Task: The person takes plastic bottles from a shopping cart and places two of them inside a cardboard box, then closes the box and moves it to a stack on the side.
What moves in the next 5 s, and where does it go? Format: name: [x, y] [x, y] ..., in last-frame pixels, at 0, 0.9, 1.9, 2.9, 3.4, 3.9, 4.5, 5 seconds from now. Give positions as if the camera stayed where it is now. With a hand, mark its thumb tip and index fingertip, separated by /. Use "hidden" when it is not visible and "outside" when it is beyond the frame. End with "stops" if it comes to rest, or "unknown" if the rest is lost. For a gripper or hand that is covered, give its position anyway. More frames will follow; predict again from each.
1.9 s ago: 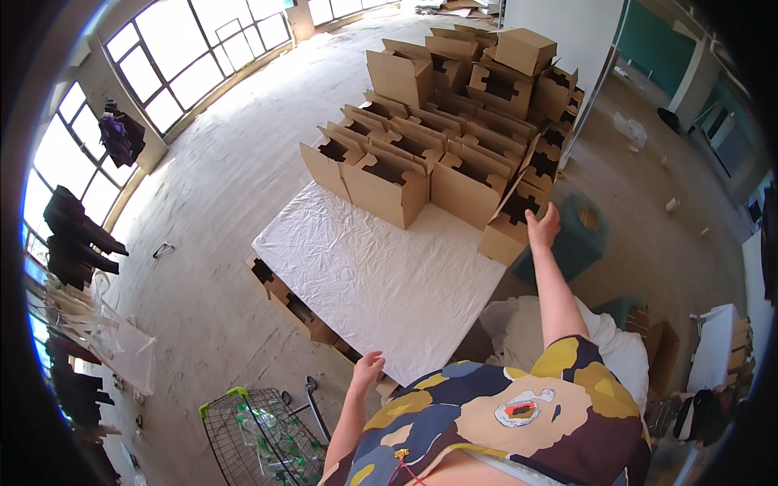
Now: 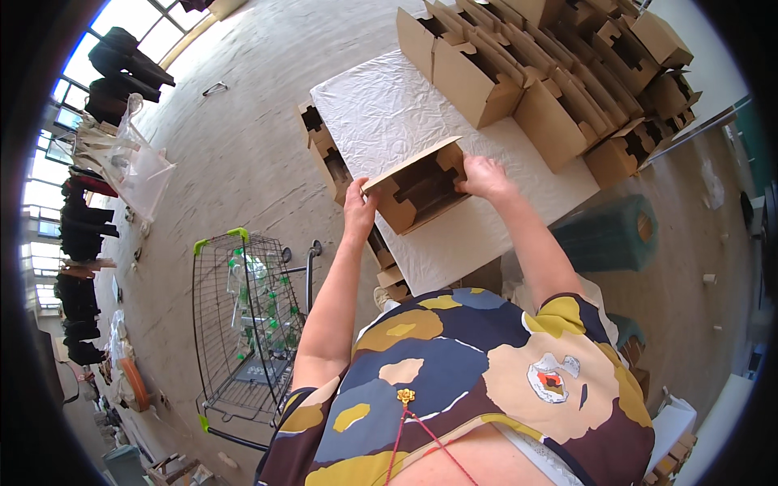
brown cardboard box: [417, 186] [409, 198] [410, 212] [409, 201] stops
left hand: [376, 189]/[366, 178] [392, 233]/[373, 203] [366, 235]/[358, 201] [319, 220]/[329, 212] [360, 213]/[373, 215] [302, 245]/[298, 243] [268, 325]/[264, 332] [283, 314]/[284, 327]
right hand: [459, 186]/[469, 162] [451, 194]/[462, 165] [463, 198]/[473, 208] [471, 190]/[469, 184] [460, 202]/[452, 183] [479, 175]/[481, 148] [298, 279]/[286, 272] [301, 293]/[293, 284]

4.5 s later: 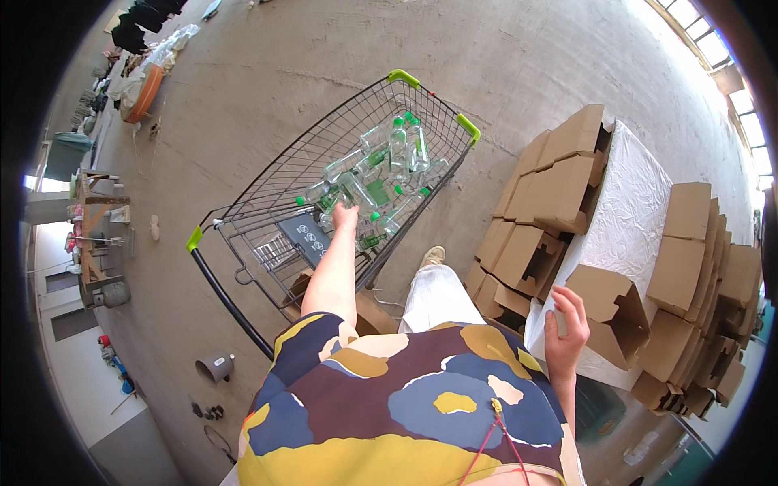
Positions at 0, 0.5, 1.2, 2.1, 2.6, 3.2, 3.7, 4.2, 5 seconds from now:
brown cardboard box: [607, 313] [607, 313] [607, 313] [607, 314] [605, 310] [597, 313] [595, 320] [593, 324] [606, 316]
clear bottle with green cap: [357, 194] [360, 199] [389, 172] [610, 314] [614, 323] hidden hidden hidden [621, 320]
clear bottle with green cap: hidden hidden hidden hidden hidden hidden [386, 164] [389, 161] [633, 307]
left hand: [358, 204]/[342, 202] [375, 204]/[357, 210] [382, 179]/[396, 178] [591, 311]/[607, 300] [606, 312]/[612, 307] [413, 142]/[412, 131] [395, 179]/[375, 171] [395, 169]/[393, 171] [618, 325]/[647, 290]
right hand: [555, 311]/[557, 294] [521, 300]/[522, 284] [566, 307]/[570, 294] [624, 336]/[627, 325] [622, 333]/[625, 323] [625, 341]/[626, 335] [627, 350]/[630, 343] [623, 354]/[627, 347] [625, 329]/[623, 322]

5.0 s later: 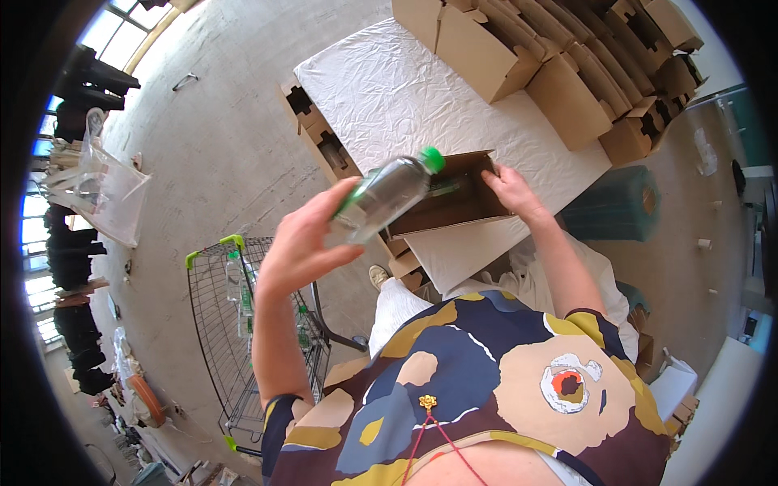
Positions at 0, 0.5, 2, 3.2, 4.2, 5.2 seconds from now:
brown cardboard box: [445, 194] [429, 195] [435, 195] [438, 197] [443, 205] [459, 214]
clear bottle with green cap: [383, 197] [432, 196] [439, 217] hidden hidden hidden
left hand: [360, 251]/[353, 179] [425, 224]/[437, 195] [401, 218]/[401, 202] [398, 205]/[390, 195] [371, 207]/[387, 198] [405, 247]/[394, 229]
right hand: [483, 172]/[482, 165] [474, 170]/[474, 173] [486, 187]/[478, 168] [484, 167]/[483, 150] [480, 163]/[474, 167] [499, 165]/[499, 177]

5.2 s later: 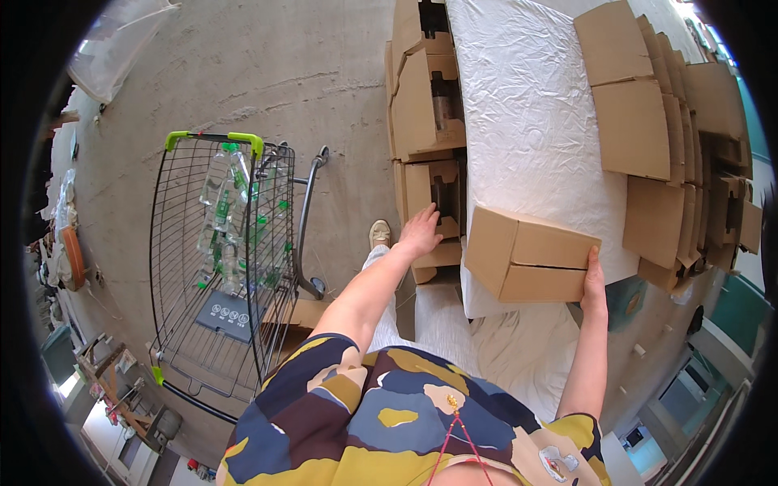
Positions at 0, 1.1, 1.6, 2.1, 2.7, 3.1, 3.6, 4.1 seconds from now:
brown cardboard box: [530, 256] [531, 260] [532, 259] [536, 257] [470, 282] [402, 249] [434, 224] [435, 212]
left hand: [439, 237]/[436, 211] [442, 226]/[442, 204] [440, 224]/[439, 203] [477, 240]/[470, 213] [395, 246]/[400, 216] [364, 200]/[368, 181] [437, 171]/[443, 164] [419, 156]/[422, 158]
right hand: [597, 247]/[577, 243] [600, 252]/[582, 249] [600, 251]/[580, 247] [596, 251]/[572, 244] [539, 302]/[528, 276] [451, 287]/[442, 269] [456, 274]/[448, 260] [451, 252]/[444, 245]

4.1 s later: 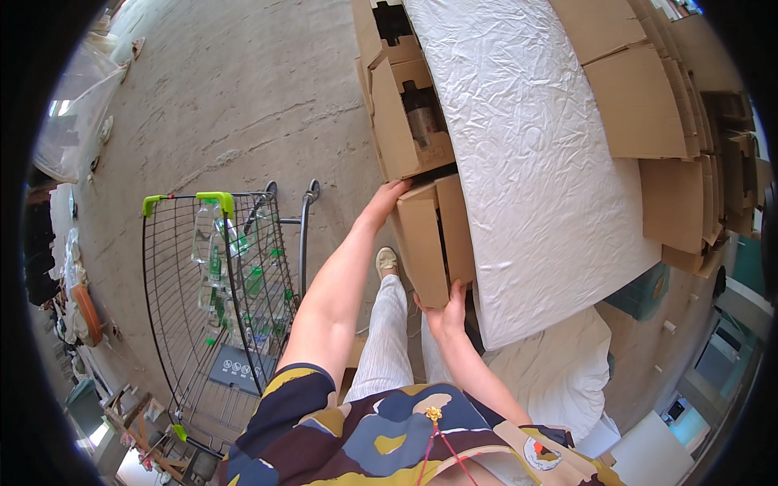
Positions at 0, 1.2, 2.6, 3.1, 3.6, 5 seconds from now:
brown cardboard box: [435, 241] [439, 225] stops
brown cardboard box: [641, 103] [641, 103] [641, 103] [641, 103] [638, 116] [562, 285]
left hand: [409, 179]/[413, 179] [409, 202]/[413, 201] [403, 242]/[406, 240] [444, 273]/[444, 267] [446, 307]/[447, 296] [530, 306]/[540, 266]
right hand: [460, 279]/[452, 271] [471, 250]/[456, 243] [492, 289]/[484, 276] [638, 182]/[640, 169] [646, 145]/[644, 138] [566, 310]/[592, 260]

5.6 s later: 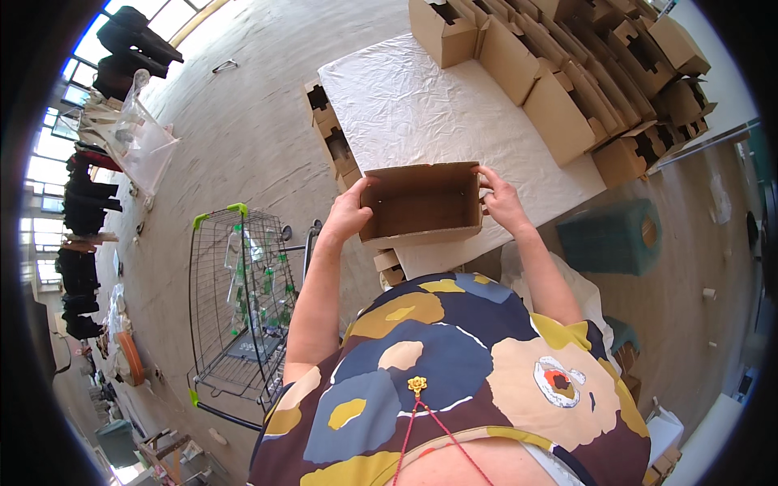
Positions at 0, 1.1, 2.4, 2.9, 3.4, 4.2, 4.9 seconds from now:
brown cardboard box: [421, 203] [441, 194] [441, 194] [441, 194] [441, 194] [441, 194] [435, 182]
clear bottle with green cap: hidden hidden [298, 274] [275, 292] [213, 263] [441, 166] [441, 204]
left hand: [365, 213]/[375, 183] [310, 205]/[301, 192] [302, 286]/[300, 287] [272, 294]/[275, 298] [209, 305]/[212, 284] [438, 192]/[439, 145] [426, 214]/[437, 196]
right hand: [487, 197]/[474, 168] [509, 150]/[507, 124] [338, 263]/[332, 257] [341, 264]/[336, 259] [300, 253]/[286, 209] [490, 146]/[491, 138] [485, 185]/[490, 164]

